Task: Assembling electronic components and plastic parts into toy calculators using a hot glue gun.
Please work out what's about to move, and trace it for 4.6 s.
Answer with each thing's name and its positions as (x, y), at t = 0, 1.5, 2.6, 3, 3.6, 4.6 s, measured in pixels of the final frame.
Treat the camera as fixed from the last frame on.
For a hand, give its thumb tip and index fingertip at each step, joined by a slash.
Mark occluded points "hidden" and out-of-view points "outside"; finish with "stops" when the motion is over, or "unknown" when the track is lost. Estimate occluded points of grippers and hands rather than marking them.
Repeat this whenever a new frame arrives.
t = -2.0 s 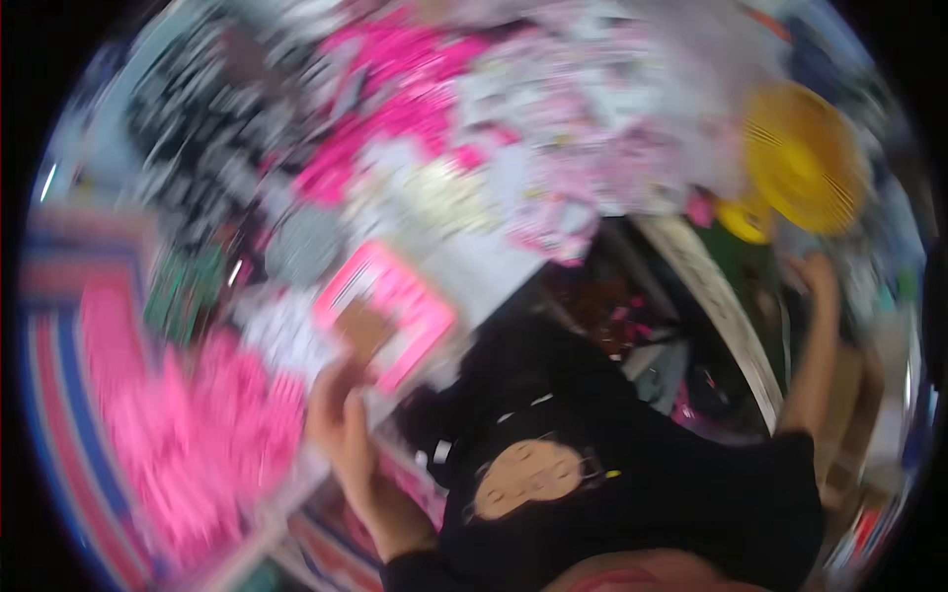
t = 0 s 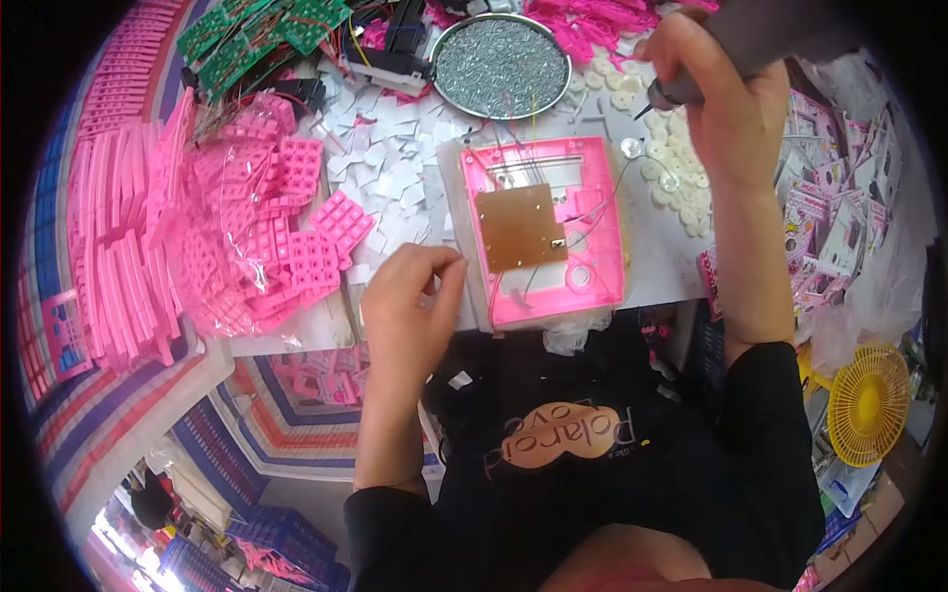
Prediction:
left hand: (455, 264)/(448, 260) (513, 304)/(511, 294) (507, 301)/(509, 294) (508, 300)/(508, 295) (512, 300)/(511, 291) (519, 306)/(518, 297)
right hand: (680, 28)/outside (530, 293)/(533, 278) (534, 287)/(539, 275) (529, 285)/(531, 273) (542, 297)/(536, 279) (535, 301)/(534, 282)

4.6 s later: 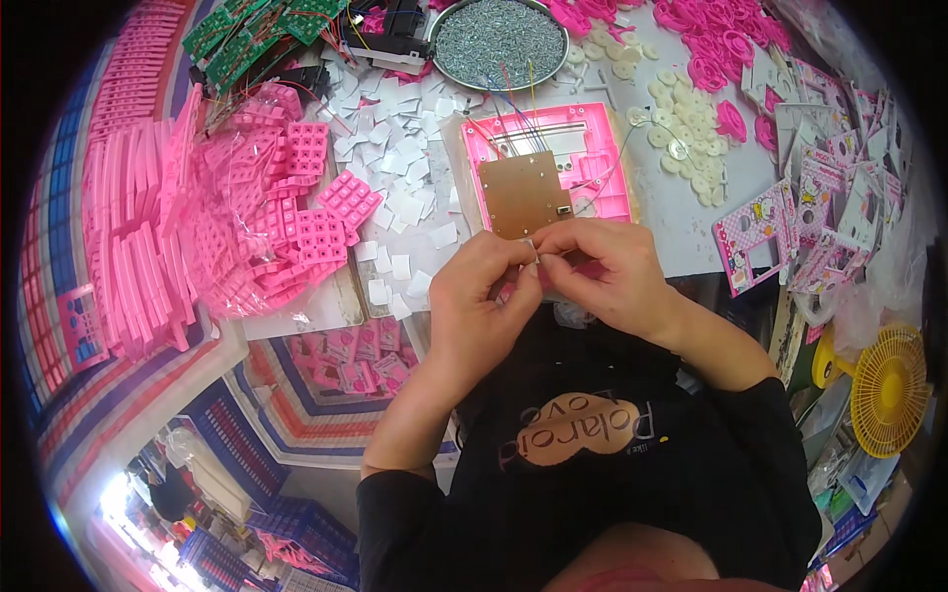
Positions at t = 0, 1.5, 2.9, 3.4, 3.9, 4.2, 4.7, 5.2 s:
small brown wired circuit board: (533, 255) (521, 256) (517, 245) (523, 245) (528, 246) (526, 245) stops
left hand: (529, 271)/(528, 261) (518, 252)/(520, 246) (498, 253)/(496, 243) (555, 263)/(560, 245) (562, 289)/(569, 276) (562, 287)/(569, 274) (556, 299)/(612, 267) (565, 302)/(616, 269)
right hand: (544, 265)/(544, 246) (550, 281)/(539, 263) (561, 288)/(539, 259) (613, 261)/(609, 242) (626, 252)/(631, 242) (624, 273)/(625, 259) (628, 273)/(618, 252) (538, 133)/(557, 126)

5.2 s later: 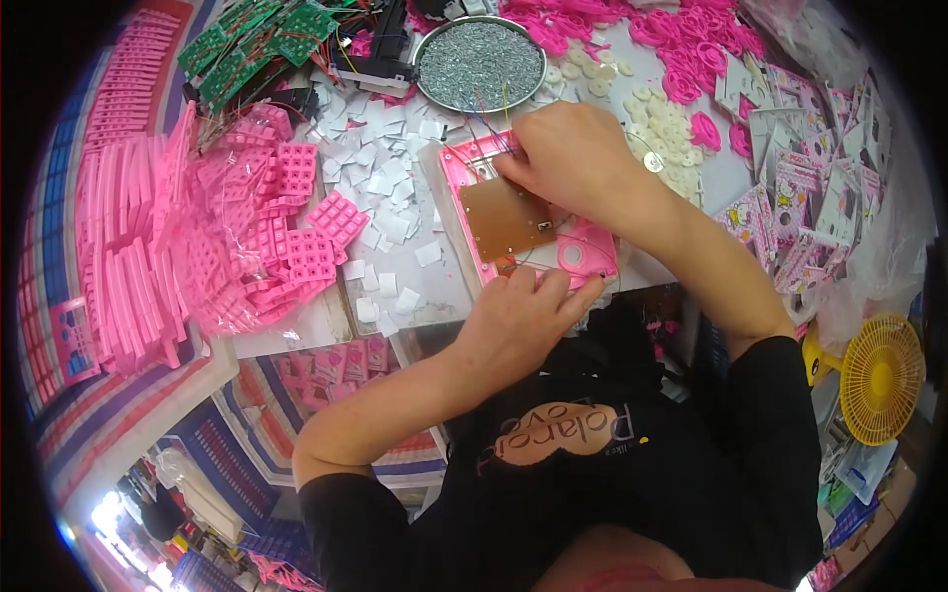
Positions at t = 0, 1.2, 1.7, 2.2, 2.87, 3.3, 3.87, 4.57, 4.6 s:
left hand: (546, 314)/(594, 281) (435, 168)/(434, 146) (432, 159)/(420, 131) (453, 173)/(453, 153) (476, 165)/(473, 150) (490, 174)/(487, 165) (506, 177)/(502, 174) (518, 173)/(505, 164) (519, 174)/(506, 164)
right hand: (515, 153)/(533, 145) (516, 190)/(505, 178) (456, 151)/(453, 145) (487, 142)/(493, 140) (518, 230)/(501, 211) (504, 127)/(487, 118) (562, 214)/(552, 201) (567, 200)/(562, 187) (568, 199)/(562, 186)

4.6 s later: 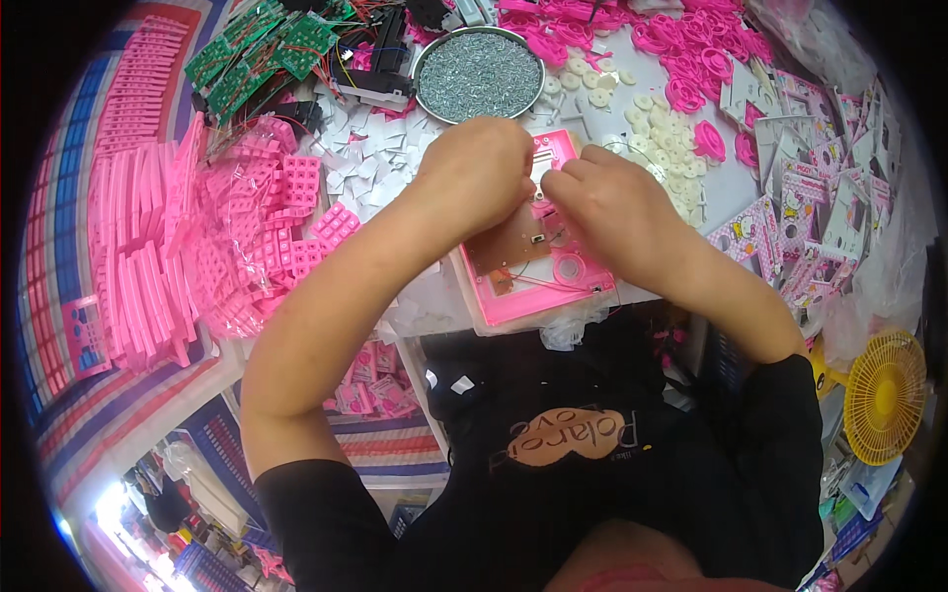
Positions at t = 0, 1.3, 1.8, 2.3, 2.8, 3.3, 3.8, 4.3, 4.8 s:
left hand: (520, 186)/(507, 177) (496, 136)/(484, 130) (450, 165)/(454, 149) (452, 173)/(424, 139) (483, 171)/(468, 172) (503, 192)/(491, 164) (504, 194)/(501, 191) (498, 197)/(494, 193) (487, 192)/(482, 188)
right hand: (568, 213)/(561, 200) (563, 226)/(546, 200) (563, 203)/(549, 187) (460, 164)/(450, 151) (482, 153)/(486, 145) (525, 176)/(524, 163) (539, 205)/(522, 175) (572, 138)/(563, 109) outside

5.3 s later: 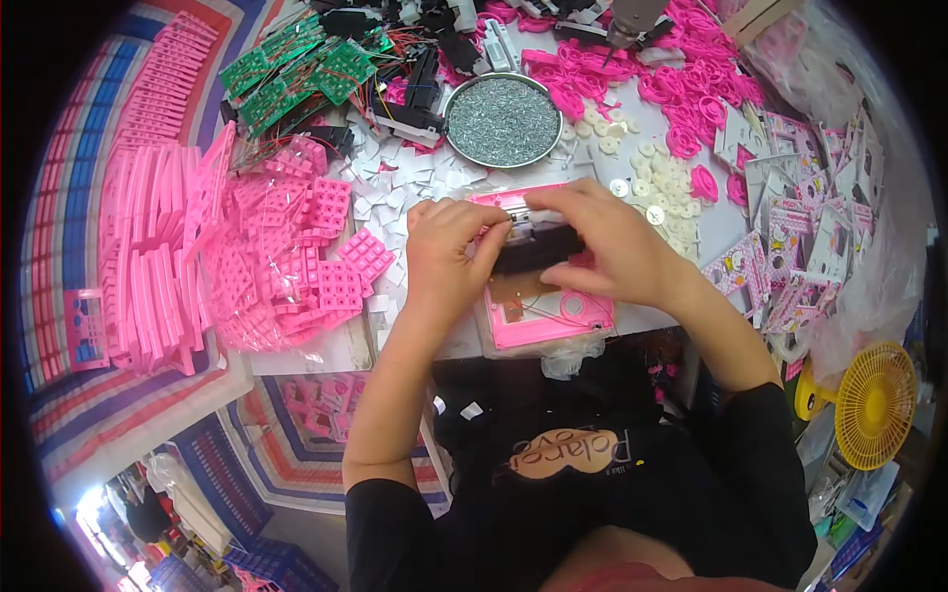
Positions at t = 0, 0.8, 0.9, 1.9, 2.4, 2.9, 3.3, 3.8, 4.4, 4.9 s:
gray electric screwdriver: (637, 15) hidden hidden hidden hidden (613, 39) (777, 235) (762, 245) (757, 229) (720, 254)
black and gray plastic module: (536, 244) (526, 267) (526, 267) (519, 270) (533, 263) (533, 263) (544, 258) (543, 257) (533, 265) (528, 269)
left hand: (502, 226)/(499, 220) (504, 263)/(513, 248) (504, 263)/(513, 248) (513, 252)/(504, 245) (513, 207)/(504, 201) (513, 129)/(498, 132) (536, 263)/(535, 255) (531, 267)/(528, 261) (535, 278)/(513, 249) (537, 294)/(511, 253)
right hand: (558, 266)/(536, 204) (555, 282)/(533, 249) (555, 281)/(533, 249) (572, 292)/(552, 259) (607, 203)/(592, 160) (613, 6)/outside (665, 229)/(618, 134) (617, 290)/(603, 194) (600, 252)/(587, 183) (536, 281)/(531, 229)

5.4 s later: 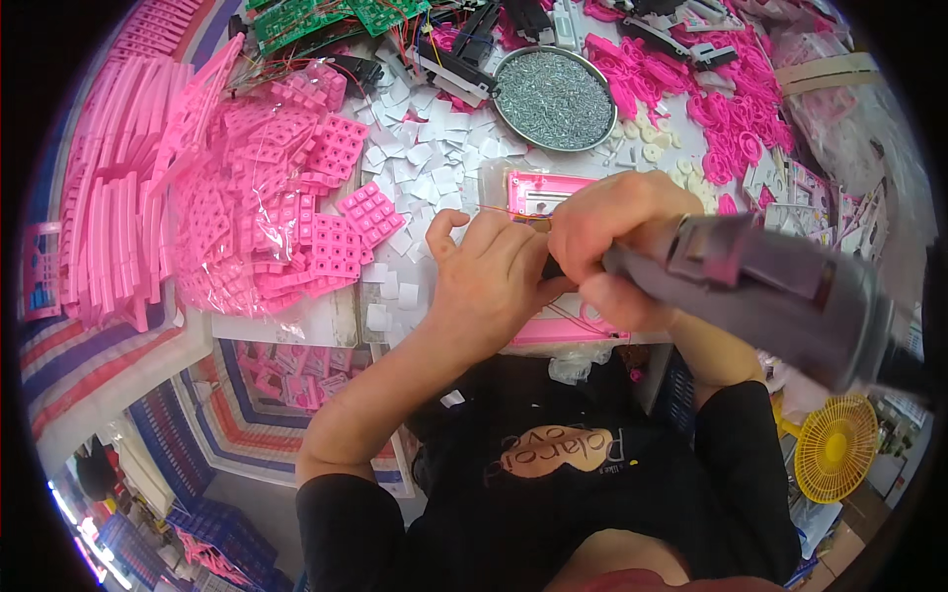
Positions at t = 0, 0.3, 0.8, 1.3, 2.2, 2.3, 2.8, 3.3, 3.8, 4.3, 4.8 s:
pink toy casing with brown circuit board: (569, 259) (569, 259) (569, 259) (569, 259) (569, 259) (569, 259) (569, 259) (569, 259) (574, 268) (343, 432) hidden
gray electric screwdriver: (752, 289) (810, 54) hidden hidden (725, 67) (740, 74) (839, 271) (787, 147) (704, 110) hidden hidden
black and gray plastic module: (552, 263) (573, 248) (574, 202) (572, 198) (600, 197) (600, 197) (600, 197) (596, 194) (597, 203) (295, 410) hidden
dark pink plastic ring piece: hidden hidden hidden hidden hidden hidden hidden hidden hidden (714, 147) (591, 282)
left hand: (559, 287)/(545, 248) (565, 272)/(544, 221) (542, 246)/(527, 189) (540, 230)/(552, 196) (540, 85)/(527, 89) (553, 94)/(538, 93) (594, 252)/(602, 243) (583, 216)/(579, 196) (582, 218)/(580, 187) (305, 431)/(281, 394) (548, 335)/(567, 297)
right hand: (579, 290)/(575, 231) (600, 268)/(574, 198) (590, 194)/(600, 196) (590, 224)/(588, 184) (705, 55)/(674, 9) (715, 71)/(691, 28) (818, 282)/(801, 208) (687, 133)/(694, 115) (620, 137)/(624, 115) (703, 160)/(709, 157) (613, 276)/(604, 268)

